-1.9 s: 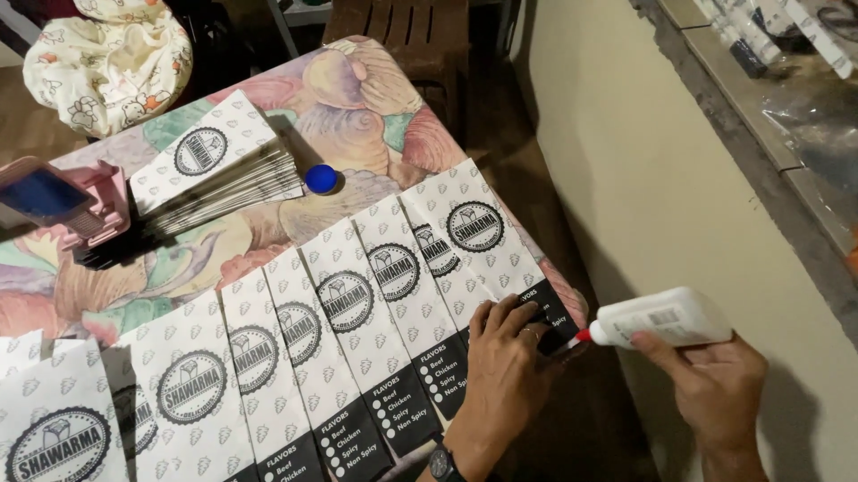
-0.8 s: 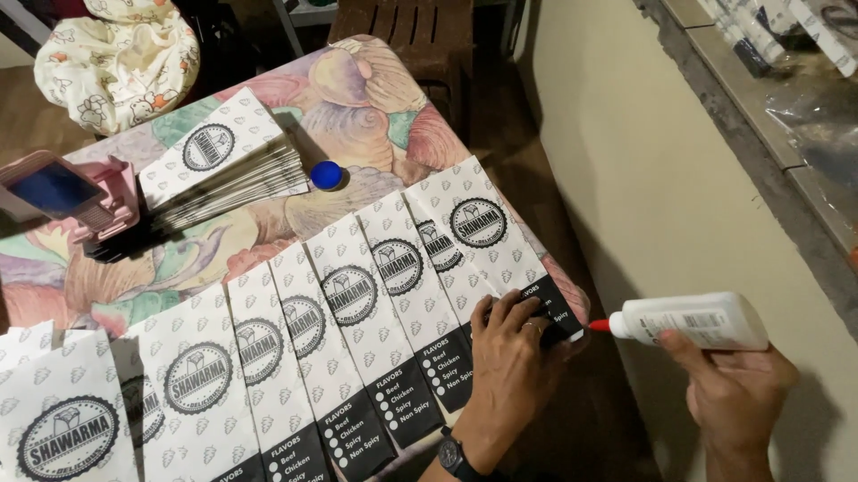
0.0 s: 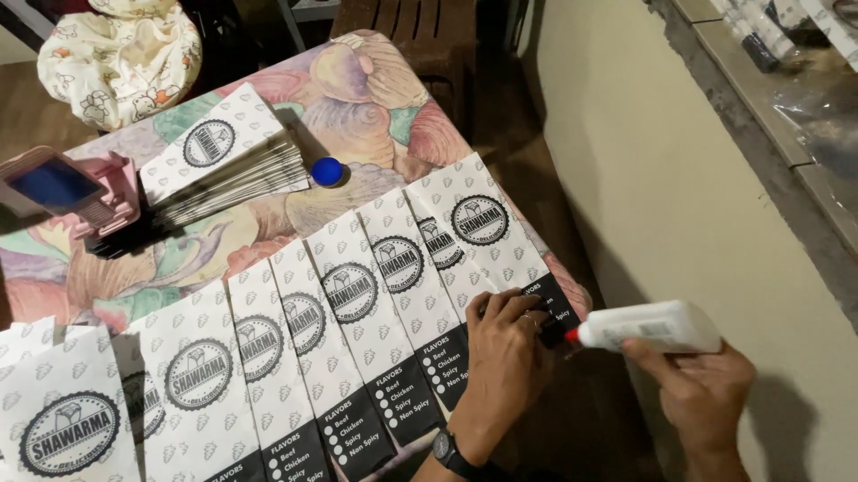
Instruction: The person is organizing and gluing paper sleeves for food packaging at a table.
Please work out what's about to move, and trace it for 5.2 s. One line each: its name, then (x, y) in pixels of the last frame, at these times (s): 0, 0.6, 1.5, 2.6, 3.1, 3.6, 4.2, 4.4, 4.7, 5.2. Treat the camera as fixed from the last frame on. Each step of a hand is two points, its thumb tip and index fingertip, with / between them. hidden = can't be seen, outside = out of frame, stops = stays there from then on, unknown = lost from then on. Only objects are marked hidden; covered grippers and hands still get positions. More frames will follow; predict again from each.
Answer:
white glue bottle with red nozzle: (649, 328) (693, 321) (610, 345) (615, 340) (633, 335) (576, 362) (559, 358) (539, 363) (533, 365) (560, 350)
left hand: (540, 342)/(549, 315) (550, 349)/(530, 321) (529, 375)/(510, 344) (527, 371)/(509, 347) (515, 365)/(514, 345) (461, 401)/(464, 380) (456, 408)/(464, 377) (467, 403)/(465, 377) (461, 408)/(463, 377) (466, 400)/(464, 376)
right hand: (632, 341)/(654, 332) (684, 331)/(700, 318) (590, 361)/(609, 354) (597, 356)/(617, 347) (622, 349)/(644, 362) (564, 380)/(582, 352) (546, 382)/(564, 354) (522, 388)/(539, 363) (520, 388)/(535, 363) (547, 371)/(563, 344)

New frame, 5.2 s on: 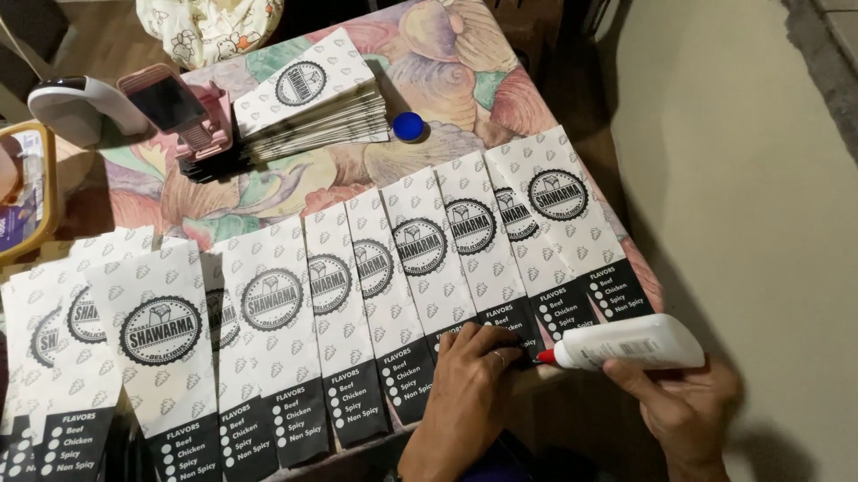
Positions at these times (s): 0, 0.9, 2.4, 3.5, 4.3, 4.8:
white glue bottle with red nozzle: (627, 344) (649, 346) (580, 361) (542, 372) (543, 371) (513, 379)
left hand: (524, 375)/(524, 353) (525, 375)/(523, 353) (472, 390)/(468, 366) (466, 399)/(469, 363) (415, 411)/(413, 394) (416, 437)/(414, 391)
right hand: (610, 362)/(631, 338) (628, 363)/(647, 342) (567, 381)/(585, 348) (528, 394)/(552, 372) (535, 396)/(580, 359) (499, 405)/(520, 372)

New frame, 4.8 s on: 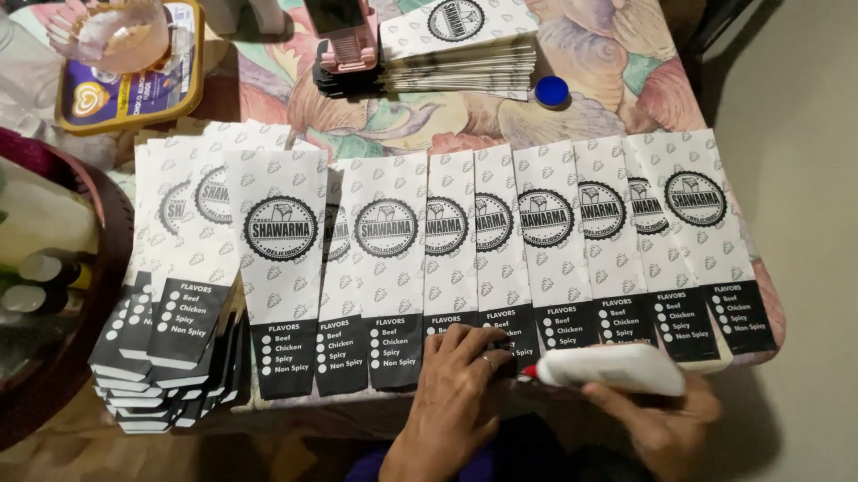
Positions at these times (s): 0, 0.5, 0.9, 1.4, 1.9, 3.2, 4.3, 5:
white glue bottle with red nozzle: (609, 368) (578, 378) (664, 383) (541, 375) (574, 373) (519, 363) (469, 375) (473, 362)
left hand: (502, 398)/(511, 354) (490, 390)/(507, 358) (484, 377)/(491, 350) (444, 401)/(447, 362) (445, 390)/(443, 365) (386, 387)/(380, 366) (381, 388)/(383, 359) (339, 387)/(331, 371)
right hand: (588, 389)/(617, 364) (558, 397)/(587, 368) (641, 387)/(667, 374) (524, 400)/(550, 360) (557, 395)/(586, 378) (507, 389)/(541, 368) (452, 400)/(464, 368) (459, 390)/(486, 345)

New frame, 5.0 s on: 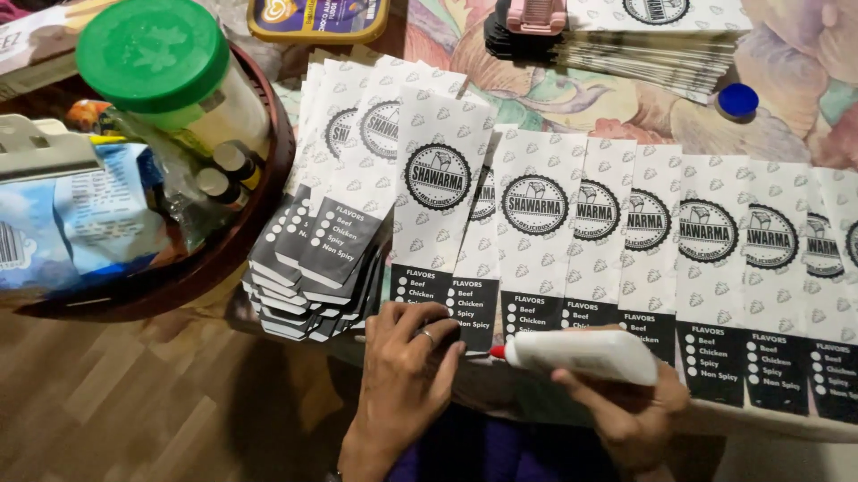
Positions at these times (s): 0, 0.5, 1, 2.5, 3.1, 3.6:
white glue bottle with red nozzle: (581, 355) (547, 342) (541, 346) (512, 324) (481, 321) (610, 338)
left hand: (460, 342)/(457, 325) (457, 354)/(458, 323) (452, 342)/(459, 322) (409, 341)/(403, 311) (395, 330)/(404, 307) (404, 345)/(412, 308)
right hand: (561, 378)/(596, 342) (526, 363)/(548, 338) (518, 367)/(540, 337) (493, 346)/(521, 327) (479, 330)/(496, 321) (607, 356)/(614, 316)

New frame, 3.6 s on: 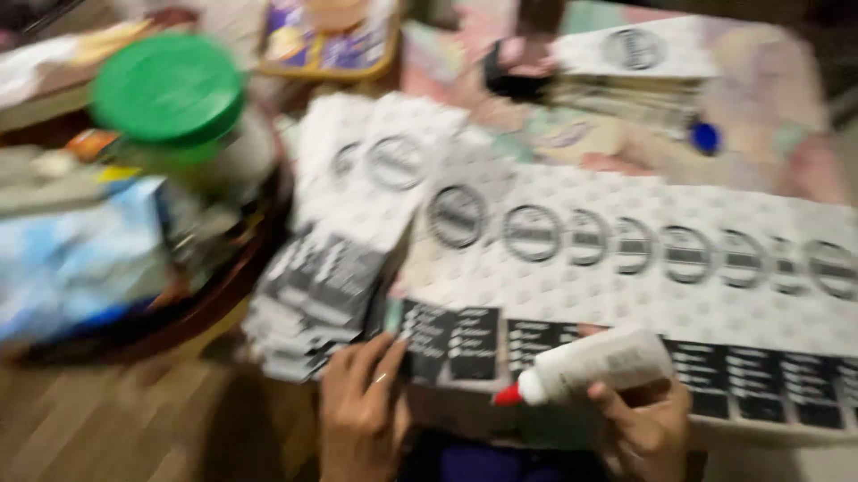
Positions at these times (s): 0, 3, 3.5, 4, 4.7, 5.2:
white glue bottle with red nozzle: (594, 366) (607, 139) stops
right hand: (593, 384)/(596, 343) outside outside outside outside outside

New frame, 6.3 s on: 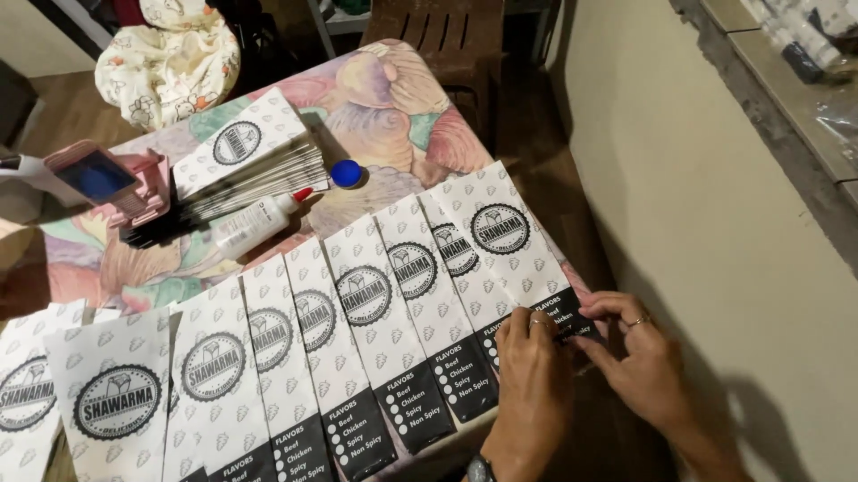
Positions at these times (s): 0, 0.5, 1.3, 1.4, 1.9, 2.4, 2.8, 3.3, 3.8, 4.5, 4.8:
left hand: (578, 349)/(558, 333) (570, 384)/(568, 357) (523, 402)/(517, 394) (517, 397)/(516, 390) (511, 379)/(508, 383) (511, 383)/(517, 375) (517, 400)/(517, 375) (473, 432)/(473, 407) (465, 433)/(463, 421) (461, 410)/(449, 410) (455, 410)/(453, 397)
right hand: (584, 330)/(589, 312) (598, 330)/(586, 323) (560, 383)/(552, 371) (560, 378)/(552, 370) (528, 370)/(535, 350) (544, 360)/(542, 357) (542, 360)/(536, 348) (512, 410)/(492, 389) (519, 409)/(501, 398) (477, 399)/(481, 377) (491, 388)/(487, 380)

